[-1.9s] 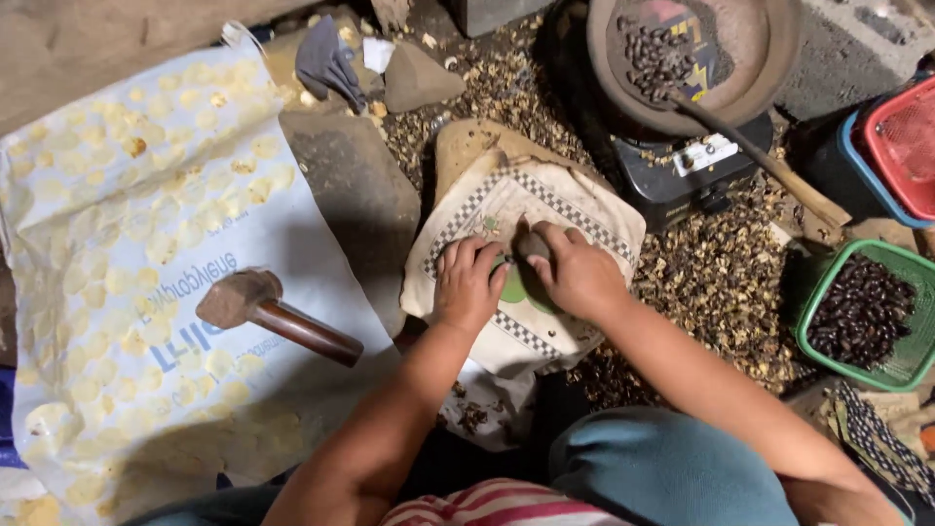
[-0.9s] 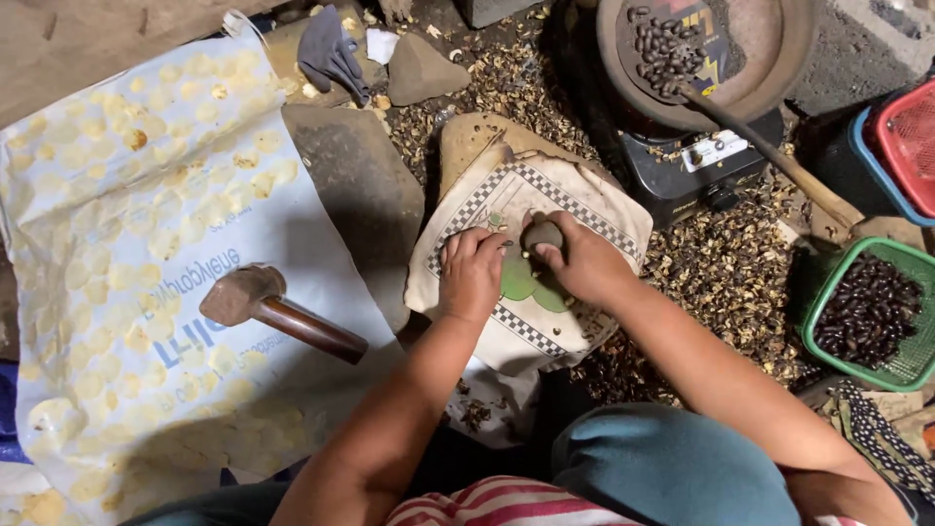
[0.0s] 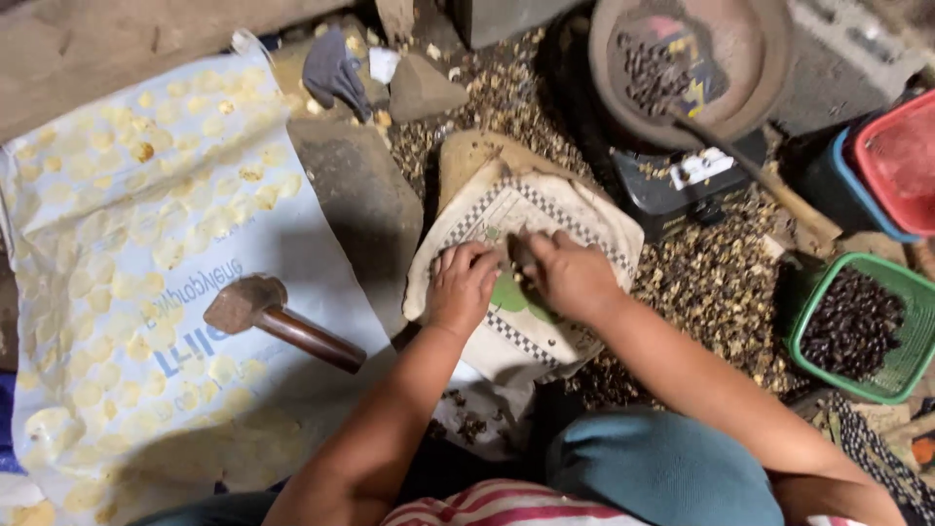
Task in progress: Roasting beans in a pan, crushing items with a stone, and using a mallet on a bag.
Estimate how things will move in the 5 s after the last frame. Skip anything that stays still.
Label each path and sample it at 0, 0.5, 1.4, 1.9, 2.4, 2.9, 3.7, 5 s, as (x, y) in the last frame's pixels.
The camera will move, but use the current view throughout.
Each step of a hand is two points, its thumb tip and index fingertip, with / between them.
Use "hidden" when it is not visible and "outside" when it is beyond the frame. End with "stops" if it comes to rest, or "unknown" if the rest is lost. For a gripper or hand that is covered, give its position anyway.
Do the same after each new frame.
rounded grey stone: (523, 251) (508, 265) (502, 261) (510, 256) (542, 238) (537, 233) (540, 226) (570, 227)
left hand: (498, 277)/(501, 259) (494, 275)/(485, 250) (481, 277)/(480, 252) (480, 273)/(487, 259) (510, 258)/(508, 223) (498, 260)/(496, 248) (511, 265)/(510, 235) (547, 291)/(545, 288)
right hand: (532, 272)/(531, 241) (516, 283)/(513, 252) (515, 283)/(510, 251) (517, 284)/(517, 248) (546, 259)/(552, 221) (543, 253)/(545, 221) (545, 238)/(550, 211) (572, 302)/(570, 294)

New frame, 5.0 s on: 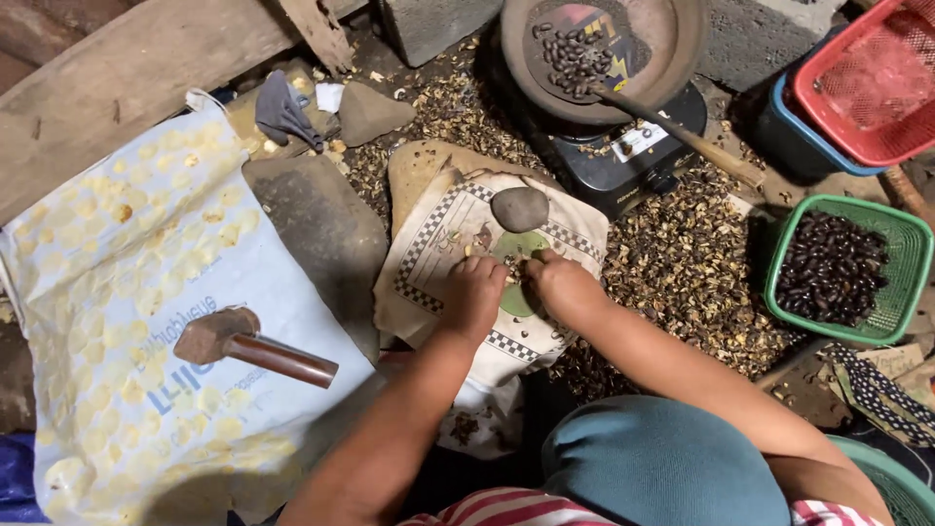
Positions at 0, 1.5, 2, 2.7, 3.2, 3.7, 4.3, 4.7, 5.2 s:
handful of pale shelled kernels: (510, 272) hidden hidden hidden hidden hidden (411, 305) (384, 308) (378, 302)
left hand: (508, 275)/(505, 272) (445, 277)/(455, 285) (402, 270)/(410, 267) (466, 283)/(473, 275) (403, 276)/(404, 256) (437, 303)/(432, 301) (409, 269)/(415, 251) (362, 268)/(371, 268) (362, 273)/(367, 265)
right hand: (538, 282)/(536, 275) (490, 284)/(498, 286) (486, 292)/(493, 286) (481, 254)/(479, 247) (494, 249)/(486, 244) (490, 272)/(487, 264) (483, 267)/(484, 260) (435, 280)/(438, 267) (438, 288)/(438, 277)

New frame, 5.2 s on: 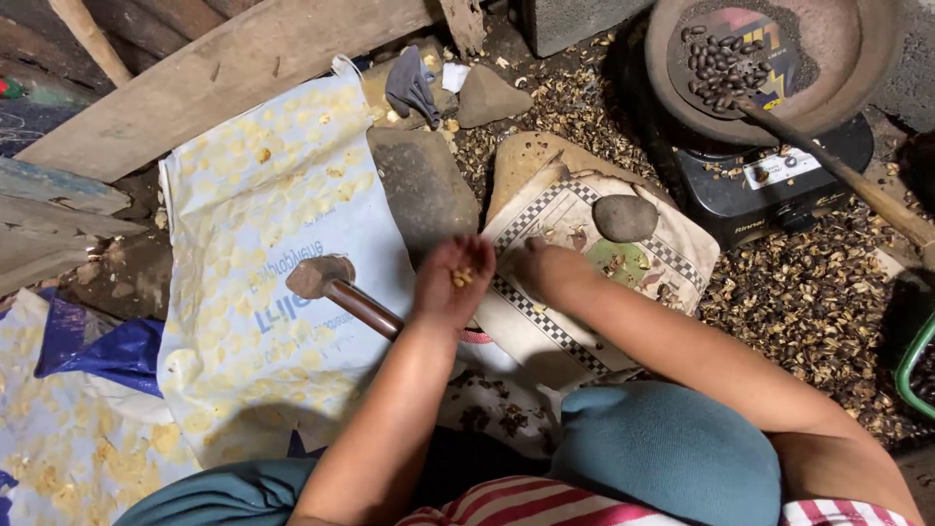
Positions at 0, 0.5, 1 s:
handful of pale shelled kernels: (462, 276) (507, 294) (510, 273)
left hand: (457, 245)/(463, 238) (498, 260)/(504, 269) (508, 252)/(518, 260)
right hand: (522, 275)/(525, 265) (536, 267)/(541, 266) (566, 270)/(545, 281)

